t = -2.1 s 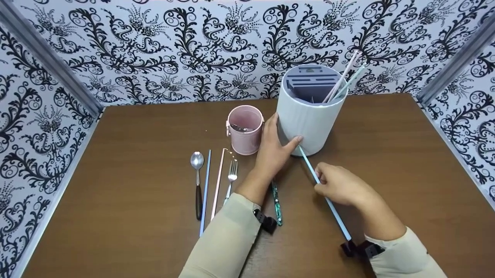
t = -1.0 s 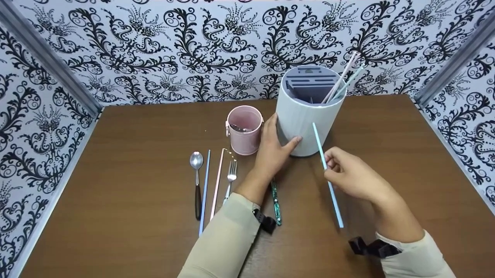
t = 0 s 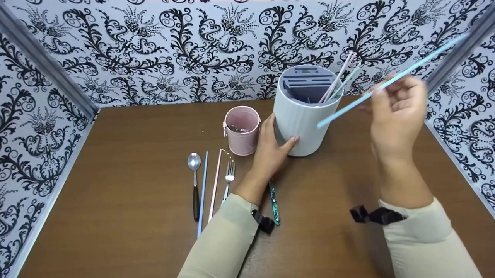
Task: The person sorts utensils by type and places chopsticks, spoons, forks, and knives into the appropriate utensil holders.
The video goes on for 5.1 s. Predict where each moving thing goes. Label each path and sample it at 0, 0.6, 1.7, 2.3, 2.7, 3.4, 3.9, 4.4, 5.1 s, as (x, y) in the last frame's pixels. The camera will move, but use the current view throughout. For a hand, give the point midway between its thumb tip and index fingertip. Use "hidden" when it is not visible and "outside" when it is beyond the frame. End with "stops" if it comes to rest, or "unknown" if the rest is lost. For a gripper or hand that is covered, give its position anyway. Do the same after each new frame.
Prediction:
light blue chopstick: (393, 80) (376, 63) (330, 90) (334, 93) stops
right hand: (383, 84) (367, 70) (346, 79) (351, 85) (346, 99) (327, 127) (329, 132) (331, 131) (322, 129)

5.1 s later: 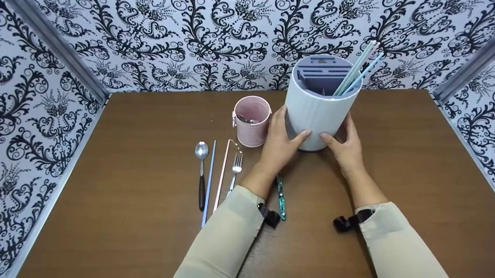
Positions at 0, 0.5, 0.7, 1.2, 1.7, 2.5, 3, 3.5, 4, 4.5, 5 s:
spoon with green patterned handle: (280, 185) (280, 185) (280, 185) (280, 185) (280, 185) (280, 179) (278, 178) (275, 174) (271, 166) (261, 154) (256, 147)
right hand: (336, 123) (334, 124) (334, 124) (334, 124) (333, 124) (333, 125) (334, 126) (339, 137) (309, 138) (274, 125) (269, 127)

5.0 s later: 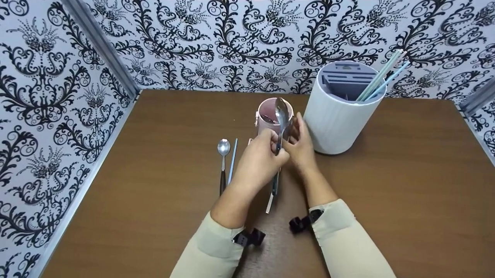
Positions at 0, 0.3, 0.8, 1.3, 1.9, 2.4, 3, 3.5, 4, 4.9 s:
spoon with green patterned handle: (278, 146) (277, 141) (274, 131) (257, 106) (248, 86) (255, 106) (262, 117) stops
left hand: (281, 150) (279, 147) (277, 134) (263, 110) (251, 90) (255, 102) (261, 114) (260, 119) (259, 122) (275, 134)
right hand: (290, 128) (287, 127) (284, 127) (284, 127) (284, 128) (285, 128) (284, 128) (284, 127) (289, 132) (364, 124)

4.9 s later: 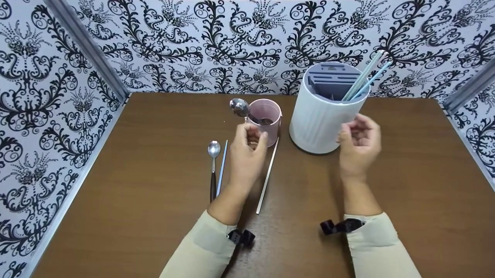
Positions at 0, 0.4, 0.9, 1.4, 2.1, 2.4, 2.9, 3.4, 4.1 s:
cream chopstick: (268, 175) (268, 175) (268, 175) (268, 174) (270, 174) (275, 169) (280, 163) (290, 143) (322, 82)
left hand: (263, 134) (277, 148) (273, 166) (268, 176) (270, 182) (274, 176) (279, 170) (288, 154) (322, 101)
right hand: (349, 123) (359, 125) (348, 124) stops

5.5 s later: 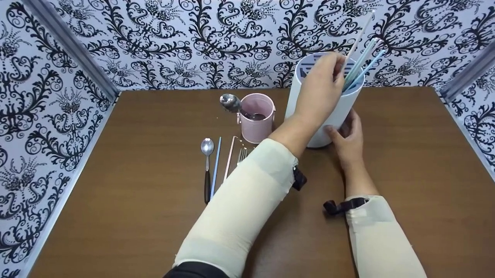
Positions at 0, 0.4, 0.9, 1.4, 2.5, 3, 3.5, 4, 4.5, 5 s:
cream chopstick: (345, 63) (346, 71) (347, 78) (345, 82) stops
fork with light blue handle: (242, 154) (242, 154) (242, 154) (242, 154) (242, 154) (242, 154) (242, 154) (242, 154) (242, 154) (236, 182)
left hand: (347, 70) (347, 74) (347, 78) (348, 80) (313, 127) (289, 145) (274, 145) (265, 151) (248, 163) (239, 177)

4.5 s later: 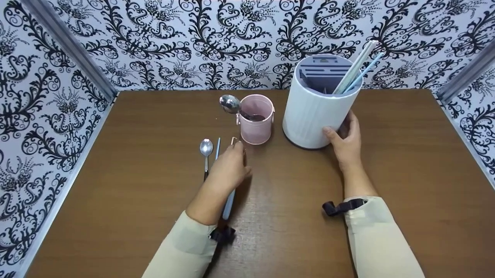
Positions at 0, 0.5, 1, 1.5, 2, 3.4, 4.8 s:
fork with light blue handle: (234, 190) (236, 183) (238, 184) (238, 185) (238, 186) (259, 169) (308, 60)
left hand: (248, 164) (238, 178) (238, 187) (240, 188) (240, 190) (262, 168) (306, 64)

